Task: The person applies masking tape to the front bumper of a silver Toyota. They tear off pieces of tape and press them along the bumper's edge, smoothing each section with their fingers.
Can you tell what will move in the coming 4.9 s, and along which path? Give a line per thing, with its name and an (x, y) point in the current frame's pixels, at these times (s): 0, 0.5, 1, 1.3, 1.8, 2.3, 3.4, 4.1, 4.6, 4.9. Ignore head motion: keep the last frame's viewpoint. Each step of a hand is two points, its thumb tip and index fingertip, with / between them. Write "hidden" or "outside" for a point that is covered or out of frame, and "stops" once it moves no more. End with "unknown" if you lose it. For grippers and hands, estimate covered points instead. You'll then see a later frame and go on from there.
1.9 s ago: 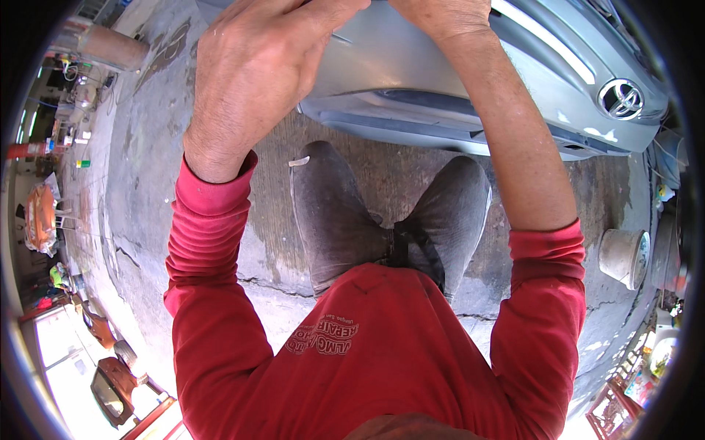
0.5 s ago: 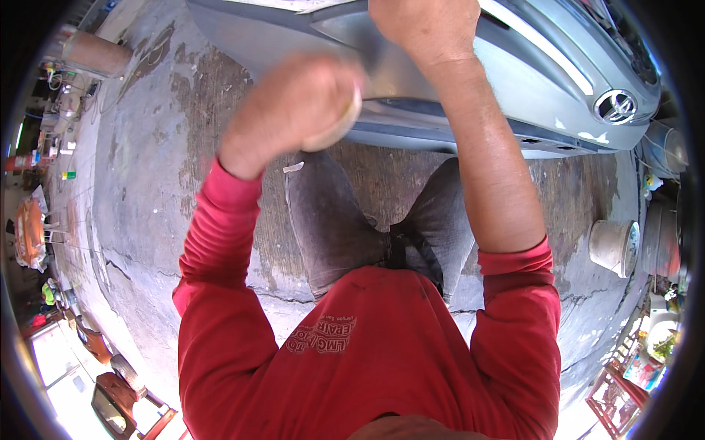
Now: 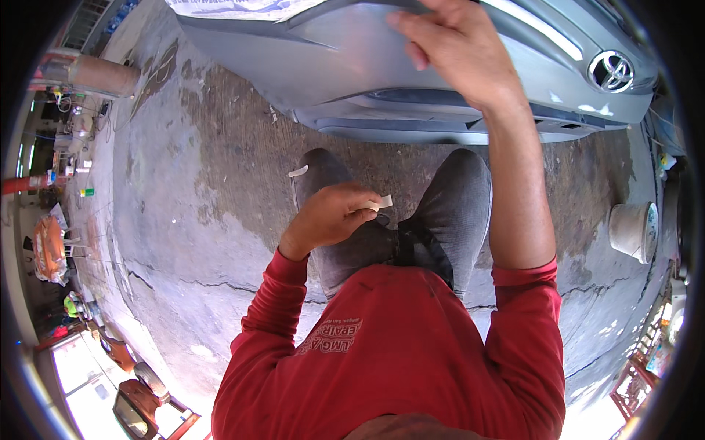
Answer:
roll of masking tape: (367, 205) (362, 194) (346, 127) (342, 127) (320, 119) (368, 134) (350, 44) (338, 36) (344, 34) (349, 36)
short piece of masking tape: hidden hidden hidden hidden (384, 113) (378, 72) hidden hidden hidden hidden
left hand: (375, 214)/(381, 201) (357, 203)/(360, 189) (345, 128)/(350, 111) (358, 120)/(357, 105) (310, 99)/(319, 94) (369, 81)/(366, 78) outside outside outside outside
right hand: (399, 22)/outside (355, 45)/(356, 22) (372, 129)/(374, 128) (387, 126)/(385, 123) (404, 110)/(397, 104) (398, 69)/(389, 65) outside outside outside outside

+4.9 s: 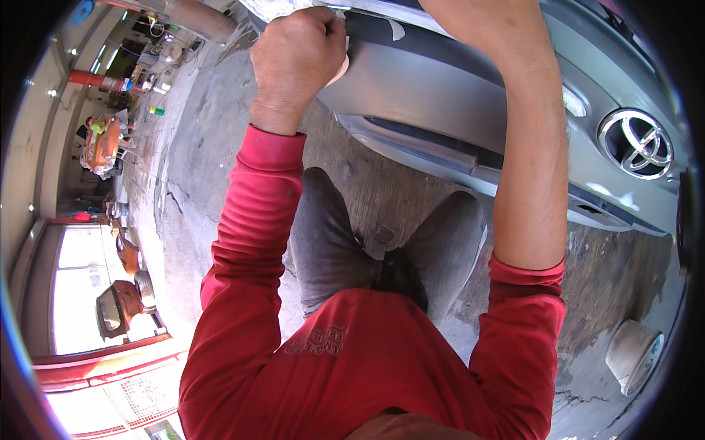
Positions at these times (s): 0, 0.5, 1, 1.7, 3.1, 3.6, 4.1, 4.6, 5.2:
roll of masking tape: (337, 65) (331, 67) (333, 66) (333, 66) (332, 72) (325, 74) (333, 63) (319, 73) (323, 71)
left hand: (340, 21)/(329, 24) (337, 25)/(332, 27) (334, 24)/(327, 27) (339, 23)/(330, 24) (342, 28)/(332, 25) (338, 18)/(333, 20) (344, 11)/(338, 16) (338, 13)/(341, 15) (336, 16)/(334, 17)

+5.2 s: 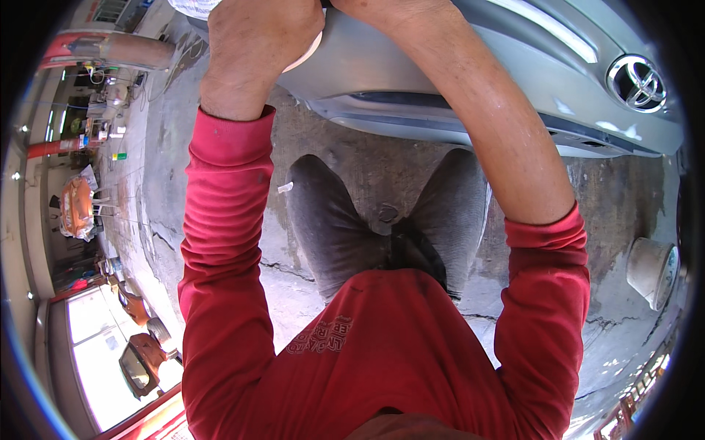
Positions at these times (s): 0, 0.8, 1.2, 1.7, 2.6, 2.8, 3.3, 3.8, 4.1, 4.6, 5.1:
roll of masking tape: (303, 49) (273, 89) (268, 61) hidden hidden hidden hidden hidden (322, 133) stops
left hand: outside (287, 23)/outside (272, 15)/outside (275, 13)/outside (338, 46)/(335, 5) (377, 47)/outside (385, 37)/outside (382, 69)/(371, 37) (313, 126)/(317, 98) (329, 141)/(333, 111) (303, 107)/(308, 102)
right hand: outside outside outside outside outside outside outside outside (340, 113)/(349, 74) (355, 123)/(359, 117) (369, 135)/(371, 132)

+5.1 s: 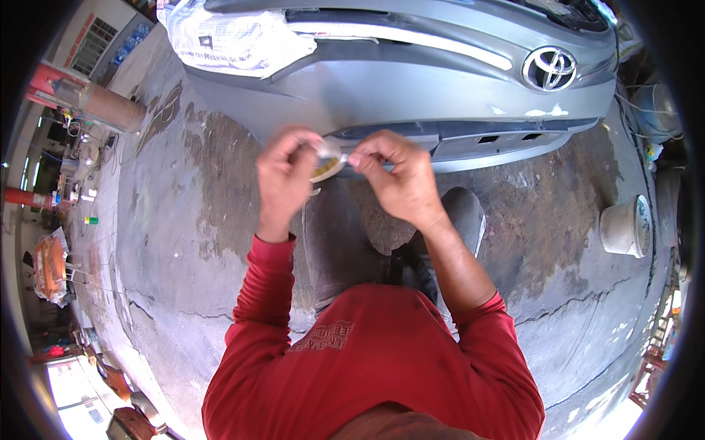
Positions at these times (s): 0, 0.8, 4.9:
roll of masking tape: (324, 162) (342, 159) (286, 98)
short piece of masking tape: (345, 159) (353, 114) hidden
left hand: (304, 142)/(309, 137) (342, 119)/(338, 120) (296, 41)/(277, 44)
right hand: (361, 156)/(362, 154) (372, 103)/(366, 101) unknown

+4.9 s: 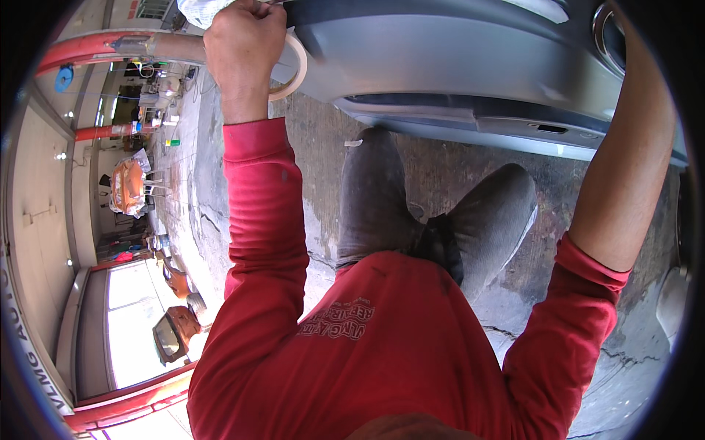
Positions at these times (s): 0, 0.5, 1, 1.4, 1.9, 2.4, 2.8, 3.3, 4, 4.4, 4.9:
roll of masking tape: (280, 66) (259, 67) (289, 194) (337, 198) (335, 198) (317, 160) (311, 123) (319, 129) (322, 137) (328, 142) (351, 126)
left hand: (275, 5)/(260, 11) (268, 7)/(242, 18) (299, 152)/(297, 152) (352, 172)/(349, 167) (350, 177)/(350, 173) (311, 163)/(313, 153) (316, 139)/(316, 126) (322, 131)/(327, 114) (323, 140)/(324, 118) (334, 144)/(343, 118) (353, 130)/(366, 105)

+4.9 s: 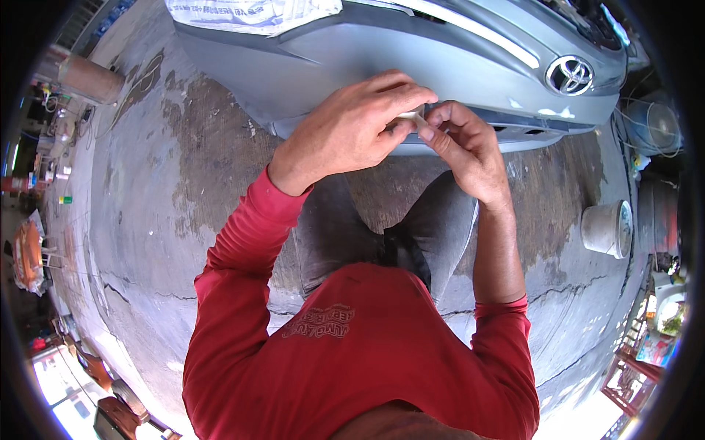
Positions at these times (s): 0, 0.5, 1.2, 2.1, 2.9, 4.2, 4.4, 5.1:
roll of masking tape: (405, 117) (408, 110) (298, 37) (296, 31) (207, 51) (223, 27) (225, 24) (275, 146)
long strip of masking tape: hidden hidden (433, 26) (473, 30) (293, 11) hidden hidden hidden
left hand: (403, 121)/(428, 99) (405, 115)/(425, 98) (342, 3)/outside outside (239, 30)/(235, 16) outside outside (289, 141)/(296, 127)
right hand: (428, 128)/(429, 128) (410, 124)/(420, 116) (506, 56)/(517, 63) (505, 53)/(526, 64) outside outside outside outside

